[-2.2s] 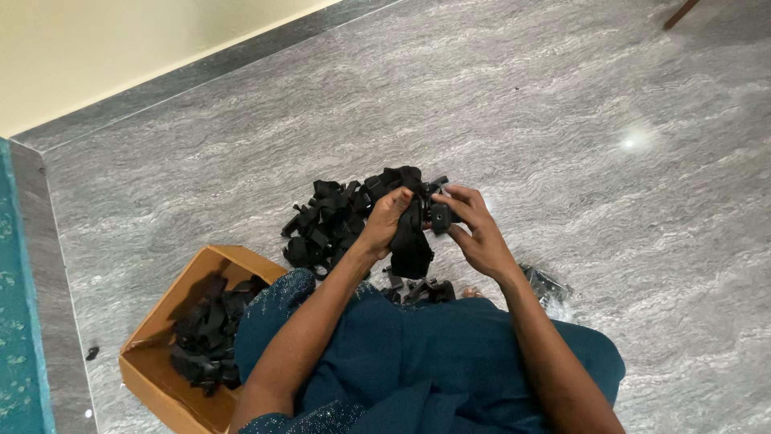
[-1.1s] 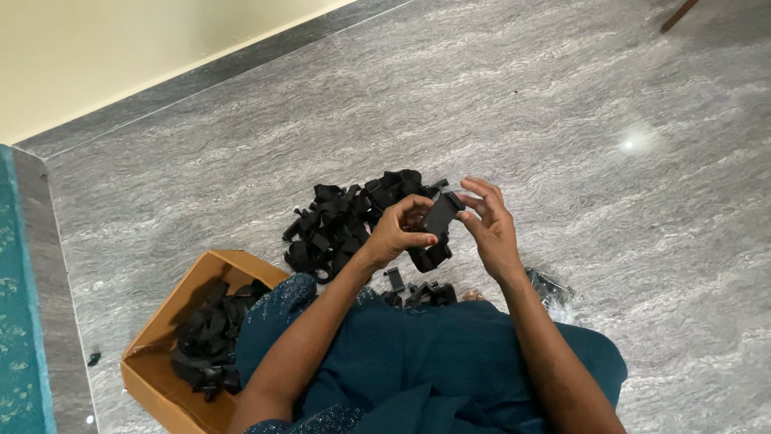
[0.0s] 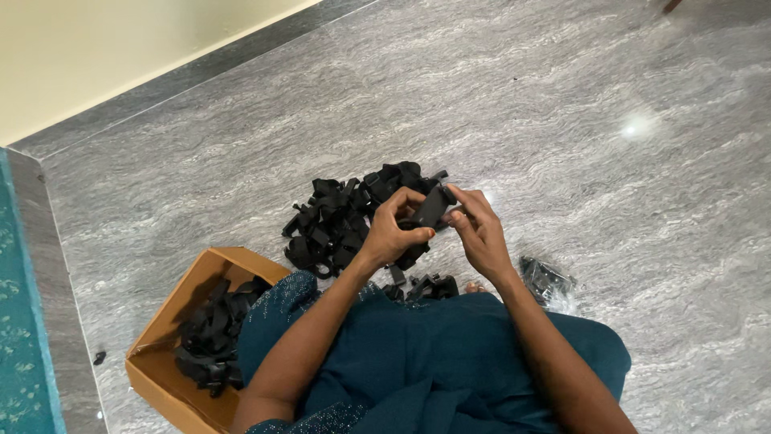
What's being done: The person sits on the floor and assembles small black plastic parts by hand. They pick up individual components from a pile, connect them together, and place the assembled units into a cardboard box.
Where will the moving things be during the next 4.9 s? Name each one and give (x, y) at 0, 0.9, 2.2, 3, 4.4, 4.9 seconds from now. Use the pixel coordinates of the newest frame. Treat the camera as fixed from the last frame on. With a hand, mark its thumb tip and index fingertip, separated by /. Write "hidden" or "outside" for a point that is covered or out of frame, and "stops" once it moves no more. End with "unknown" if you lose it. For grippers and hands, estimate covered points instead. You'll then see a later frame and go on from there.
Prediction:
black strap mount with phone clamp: (428, 217) (430, 231) (431, 202) (431, 214) stops
left hand: (432, 234)/(426, 205) (426, 251)/(435, 216) (434, 232)/(423, 178) (416, 204)/(428, 209) (418, 207)/(422, 210) (413, 202)/(419, 206)
right hand: (450, 212)/(446, 185) (432, 262)/(446, 217) (453, 207)/(442, 210) (451, 211)/(453, 179) (449, 228)/(436, 194) (466, 203)/(461, 185)

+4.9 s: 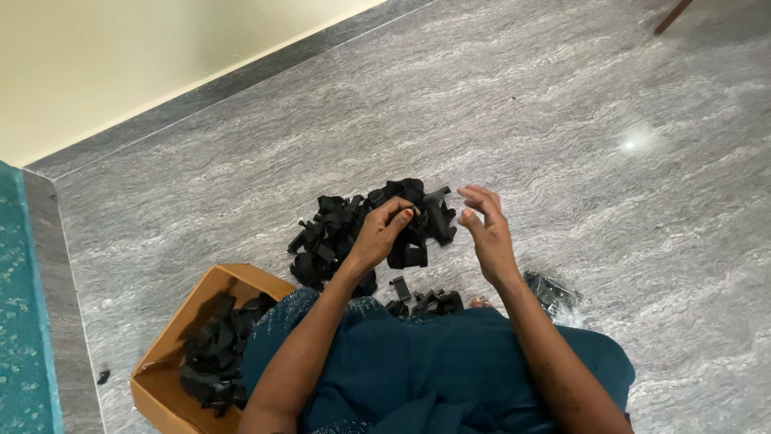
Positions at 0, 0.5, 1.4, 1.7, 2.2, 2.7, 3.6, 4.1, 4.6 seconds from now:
black strap mount with phone clamp: (428, 224) (428, 228) (423, 221) (422, 216) (421, 221) (420, 220) (424, 225) (420, 222) (418, 239)
left hand: (411, 212)/(417, 215) (416, 216)/(419, 213) (410, 209)/(412, 207) (404, 203)/(404, 202) (407, 208)/(411, 207) (409, 207)/(409, 205) (412, 214)/(414, 210) (410, 213)/(413, 210) (408, 219)/(412, 218)
right hand: (463, 212)/(458, 195) (447, 218)/(443, 194) (456, 216)/(451, 184) (444, 230)/(444, 196) (436, 229)/(439, 191) (460, 223)/(459, 213) (469, 225)/(448, 195) (449, 240)/(424, 216) (423, 247)/(434, 240)

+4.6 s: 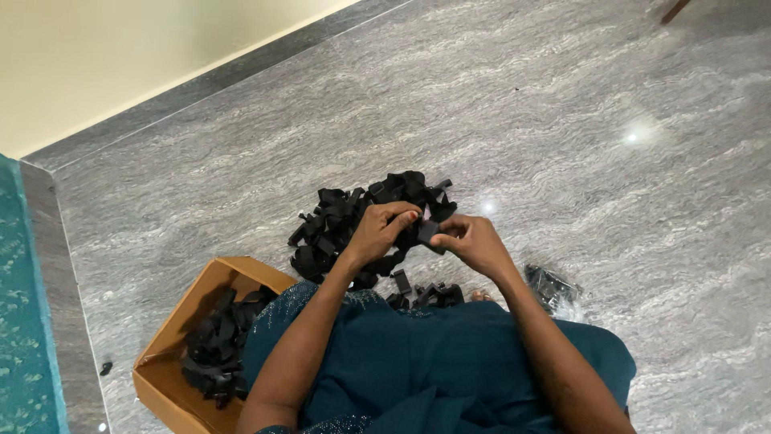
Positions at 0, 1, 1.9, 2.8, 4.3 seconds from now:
black strap mount with phone clamp: (423, 234) (434, 242) (424, 239) (411, 247) (445, 231)
left hand: (413, 214)/(417, 212) (421, 223)/(419, 228) (431, 243)/(420, 235) (390, 197)/(405, 231) (418, 256)/(436, 221)
right hand: (428, 242)/(438, 235) (451, 223)/(427, 253) (443, 230)/(445, 208) (423, 267)/(418, 226) (473, 215)/(458, 190)

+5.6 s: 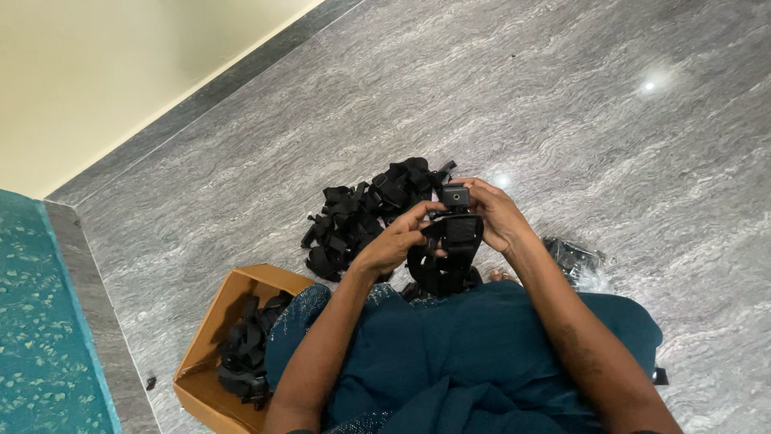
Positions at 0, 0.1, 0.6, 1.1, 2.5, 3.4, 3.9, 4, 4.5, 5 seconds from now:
black strap mount with phone clamp: (454, 229) (452, 224) (424, 203) (416, 204) (432, 220) (429, 221) (420, 213) (416, 206) (417, 213) (334, 188)
left hand: (423, 243)/(447, 212) (421, 239)/(444, 206) (399, 214)/(413, 185) (417, 215)/(407, 193) (410, 239)/(416, 220) (437, 233)/(416, 226) (430, 227)/(404, 222) (423, 218)/(398, 219) (422, 218)/(410, 198) (338, 199)/(324, 182)
right hand: (466, 187)/(452, 184) (466, 182)/(447, 182) (445, 205)/(433, 189) (440, 217)/(437, 200) (446, 210)/(439, 193) (446, 204)/(447, 176) (438, 212)/(431, 189) (441, 206)/(438, 180) (425, 222)/(425, 221) (427, 216)/(430, 213)

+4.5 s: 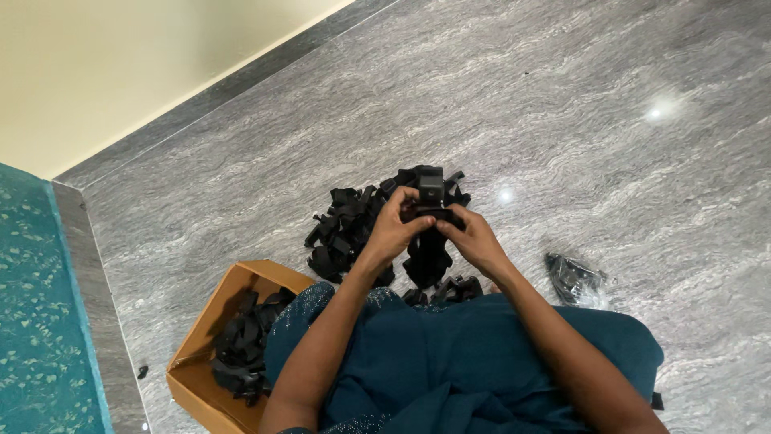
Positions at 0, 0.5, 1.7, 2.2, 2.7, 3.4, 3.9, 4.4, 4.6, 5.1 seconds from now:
black strap mount with phone clamp: (429, 215) (348, 183) (339, 202) (335, 195) hidden hidden hidden hidden hidden hidden
black strap mount with phone clamp: hidden (364, 257) (364, 257) (360, 249) (421, 230) (404, 209) (424, 237) (435, 234) (445, 244) (448, 254)
left hand: (434, 219)/(424, 199) (352, 194)/(339, 177) (335, 195)/(334, 187) (369, 247)/(372, 241) (414, 220)/(411, 219) (355, 198)/(346, 192) (430, 242)/(427, 214) (444, 241)/(438, 233) (454, 257)/(439, 245) (457, 247)/(446, 246)
right hand: (436, 223)/(436, 223) (439, 218)/(442, 215) (441, 230)/(446, 220) (447, 232)/(451, 219) (456, 231)/(463, 213) (454, 223)/(451, 211) (444, 235)/(438, 220) (450, 219)/(445, 198) (458, 212)/(455, 194) (457, 212)/(453, 198)

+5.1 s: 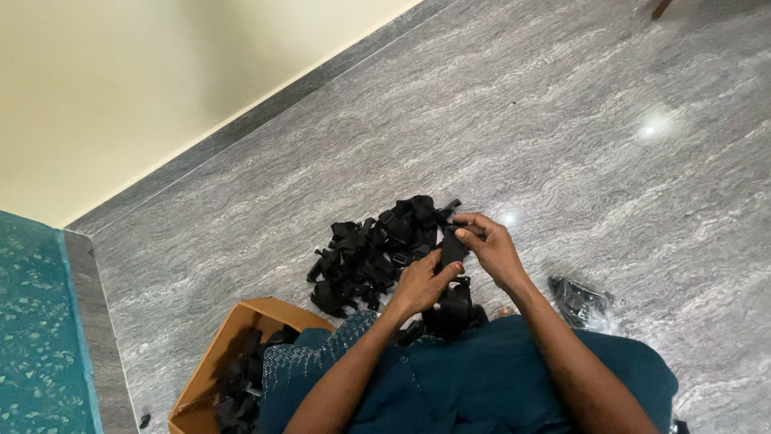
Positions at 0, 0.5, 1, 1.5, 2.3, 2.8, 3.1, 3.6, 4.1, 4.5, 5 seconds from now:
black strap mount with phone clamp: (452, 271) (453, 271) (431, 250) (424, 249) (406, 278) (420, 256) (438, 254) (426, 245) (412, 239) stops
left hand: (459, 265)/(449, 266) (462, 265)/(451, 265) (421, 235)/(433, 228) (409, 231)/(411, 226) (400, 254)/(406, 281) (415, 237)/(431, 248) (436, 249)/(433, 247) (435, 249)/(417, 241) (416, 244)/(402, 232) (413, 240)/(399, 230) (411, 240)/(395, 228)
right hand: (457, 232)/(453, 219) (463, 228)/(463, 215) (456, 230)/(446, 221) (439, 250)/(444, 243) (441, 253)/(430, 258) (446, 237)/(439, 237) (448, 237)/(442, 222) (441, 243)/(441, 221) (441, 251)/(437, 227) (436, 255)/(435, 224) (434, 257)/(440, 226)

